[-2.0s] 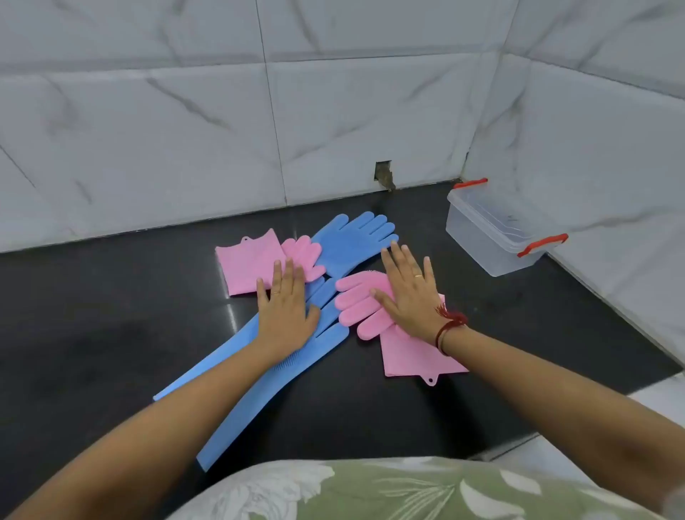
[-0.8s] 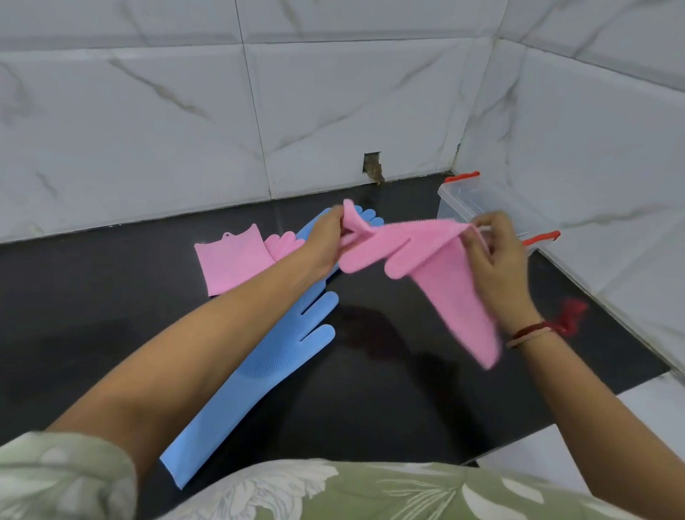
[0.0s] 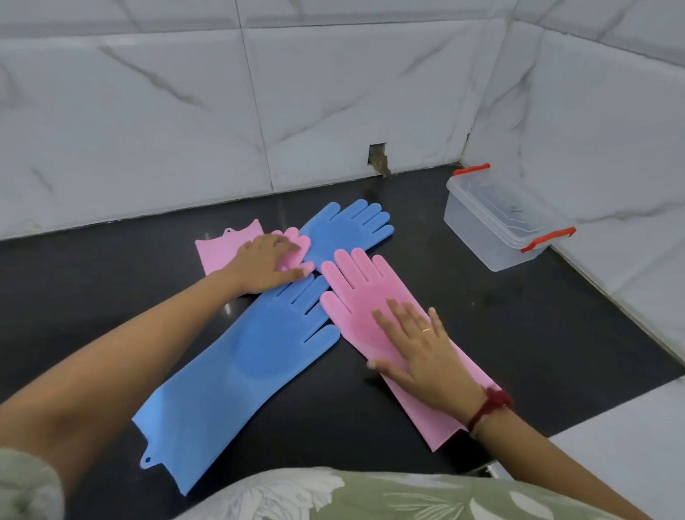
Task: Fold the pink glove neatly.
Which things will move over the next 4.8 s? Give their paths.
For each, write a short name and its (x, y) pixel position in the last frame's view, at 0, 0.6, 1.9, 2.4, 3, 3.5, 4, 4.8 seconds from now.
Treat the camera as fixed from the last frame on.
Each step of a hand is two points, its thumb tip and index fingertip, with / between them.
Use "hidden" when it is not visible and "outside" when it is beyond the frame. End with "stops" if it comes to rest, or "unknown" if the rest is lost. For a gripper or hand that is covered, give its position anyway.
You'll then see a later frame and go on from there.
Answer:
pink silicone glove: (387, 338) (387, 338) (387, 338) (387, 338) (387, 338) (387, 338) (388, 385) (393, 404)
pink silicone glove: (238, 252) (246, 280) (401, 318) (388, 328) (382, 320) (379, 319) (367, 320) (367, 315)
blue silicone glove: (238, 370) (238, 370) (238, 370) (275, 357) (198, 296) (171, 287) (163, 313) (163, 313)
blue silicone glove: (345, 232) (345, 232) (345, 232) (345, 232) (339, 221) (293, 211) (289, 217) (289, 217)
left hand: (307, 270)/(298, 244) (273, 240)/(247, 247) (373, 284)/(363, 321) (302, 263)/(288, 279) (315, 238)/(290, 250) (256, 223)/(237, 217) (316, 275)/(310, 291) (313, 274)/(311, 282)
right hand: (369, 359)/(374, 307) (341, 303)/(322, 305) (401, 279)/(397, 260) (401, 294)/(405, 282) (403, 295)/(404, 281) (401, 294)/(404, 282) (392, 292)/(398, 287) (382, 280)/(392, 275)

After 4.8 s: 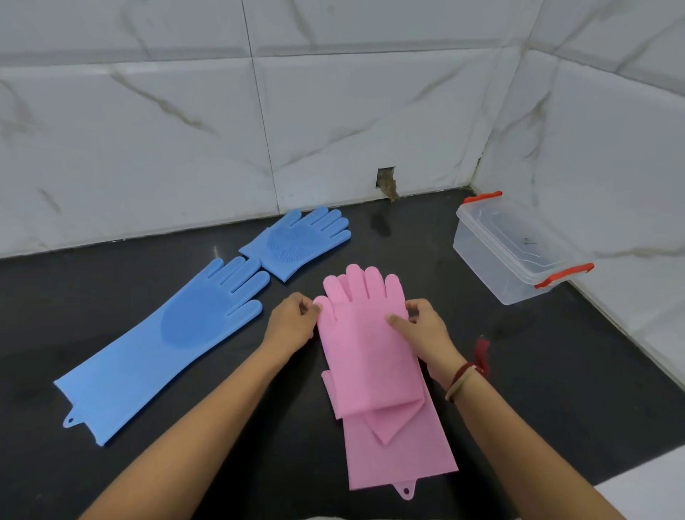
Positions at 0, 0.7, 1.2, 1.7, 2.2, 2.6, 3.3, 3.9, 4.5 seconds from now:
pink silicone glove: (396, 450) (396, 450) (383, 412) (390, 409) (389, 397) (389, 395) (389, 400) (386, 393) (383, 397)
pink silicone glove: (370, 354) (385, 379) (380, 399) (387, 395) (386, 386) (386, 387) (382, 390) (384, 385) (384, 391)
left hand: (316, 302)/(314, 311) (327, 341)/(311, 332) (364, 462)/(339, 385) (336, 303)/(325, 290) (345, 298)/(343, 284) (357, 293)/(346, 292) (355, 282)/(343, 291) (343, 323)/(328, 296) (345, 398)/(342, 413)

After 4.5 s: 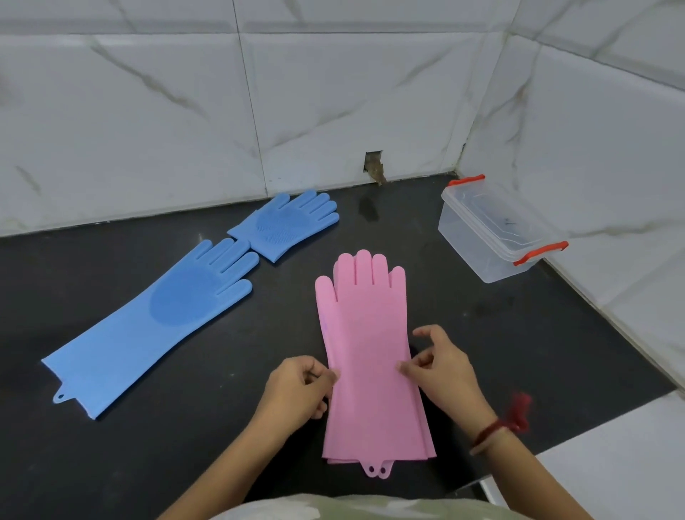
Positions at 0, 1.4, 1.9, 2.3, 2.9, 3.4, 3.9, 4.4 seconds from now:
pink silicone glove: (370, 367) (370, 349) (368, 331) (368, 328) (373, 328) (367, 326) (367, 316) (367, 316)
pink silicone glove: (371, 362) (371, 349) (368, 330) (368, 327) (373, 328) (367, 326) (367, 316) (367, 316)
left hand: (334, 369)/(331, 384) (332, 387)/(330, 391) (344, 353)/(328, 358) (355, 368)/(351, 347) (353, 345)/(337, 303) (330, 309)/(326, 314) (381, 387)/(382, 331) (362, 379)/(365, 314)
right hand: (397, 362)/(409, 337) (419, 388)/(422, 401) (412, 338)/(416, 351) (413, 334)/(412, 326) (398, 342)/(416, 333) (403, 331)/(404, 333) (395, 322)/(409, 301) (369, 369)/(377, 311)

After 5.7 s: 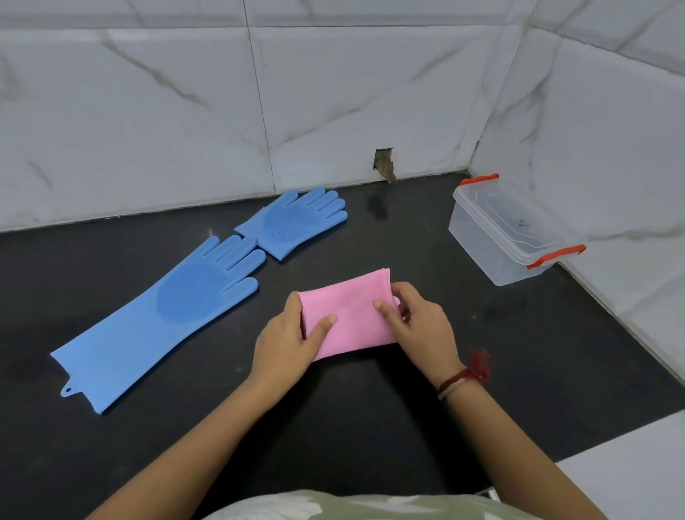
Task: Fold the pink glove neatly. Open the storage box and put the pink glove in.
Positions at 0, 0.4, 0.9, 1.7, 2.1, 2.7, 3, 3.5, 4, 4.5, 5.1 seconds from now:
pink silicone glove: (347, 318) (361, 320) (346, 324) (346, 324) (346, 324) (354, 329) (355, 332) (350, 327) (370, 328) stops
pink silicone glove: (346, 315) (361, 317) (345, 321) (345, 321) (345, 321) (352, 326) (353, 330) (348, 325) (368, 326) stops
left hand: (334, 315)/(309, 304) (345, 328)/(341, 289) (379, 343)/(375, 286) (348, 353)/(322, 298) (296, 316)/(278, 297) (331, 335)/(307, 305) (334, 339)/(314, 303) (321, 328)/(313, 307) (365, 252)/(352, 229) (528, 246)/(518, 214) (527, 246)/(519, 214)
right hand: (380, 300)/(388, 296) (380, 310)/(391, 302) (338, 309)/(337, 279) (351, 315)/(372, 279) (396, 312)/(416, 286) (391, 363)/(402, 336) (390, 359)/(403, 331) (453, 317)/(455, 309) (556, 233)/(568, 249) (557, 249)/(551, 252) (554, 210)/(585, 189)

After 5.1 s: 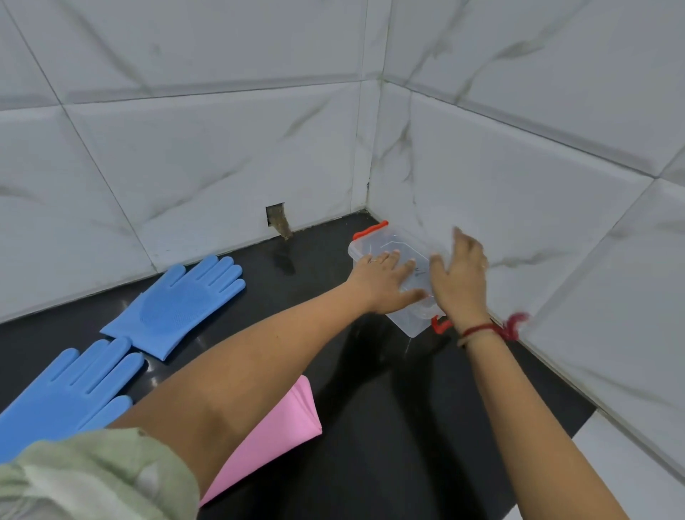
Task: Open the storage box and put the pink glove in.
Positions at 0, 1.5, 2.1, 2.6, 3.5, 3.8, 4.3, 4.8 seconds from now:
pink silicone glove: (273, 437) (273, 437) (273, 437) (273, 437) (273, 437) (276, 417) (276, 386) (280, 410)
pink silicone glove: (271, 435) (271, 435) (271, 435) (271, 435) (271, 435) (274, 415) (274, 383) (277, 408)
clear plastic box lid: (412, 268) (395, 290) (413, 283) (449, 259) (500, 390) (490, 388) stops
clear storage box with red latches: (409, 314) (383, 299) (392, 298) (393, 280) (402, 292) stops
left hand: (423, 290)/(412, 256) (362, 249)/(355, 254) (360, 245)/(358, 242) (339, 233)/(352, 242) (311, 373)/(316, 339) (277, 478)/(273, 414) (263, 415)/(265, 384) (260, 462)/(264, 416)
right hand: (438, 253)/(459, 228) (388, 245)/(386, 235) (380, 235)/(360, 236) (478, 192)/(439, 181) (596, 467)/(585, 468) (602, 461)/(555, 443) (326, 421)/(321, 437) (271, 368)/(253, 400)

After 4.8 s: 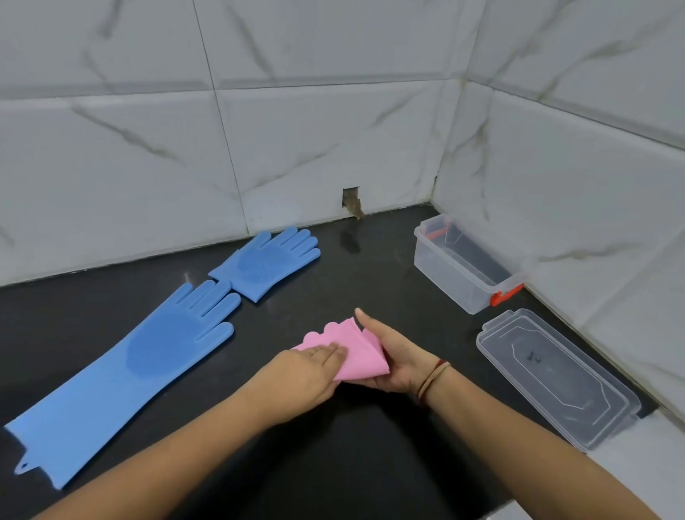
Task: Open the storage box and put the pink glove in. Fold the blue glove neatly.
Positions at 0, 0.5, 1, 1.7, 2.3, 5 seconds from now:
pink silicone glove: (351, 352) (333, 351) (333, 354) (472, 233) (472, 263) (453, 272)
pink silicone glove: (349, 350) (331, 349) (331, 352) (471, 231) (471, 262) (452, 271)
blue silicone glove: (263, 263) (263, 263) (263, 263) (263, 263) (263, 263) (315, 346)
left hand: (335, 388)/(339, 353) (266, 364)/(278, 386) (313, 330)/(314, 342) (460, 210)/(459, 192) (458, 239)/(454, 234) (320, 353)/(305, 326)
right hand: (350, 312)/(332, 339) (351, 333)/(344, 337) (348, 339)/(342, 338) (501, 214)/(498, 211) (491, 241)/(490, 249) (330, 323)/(329, 311)

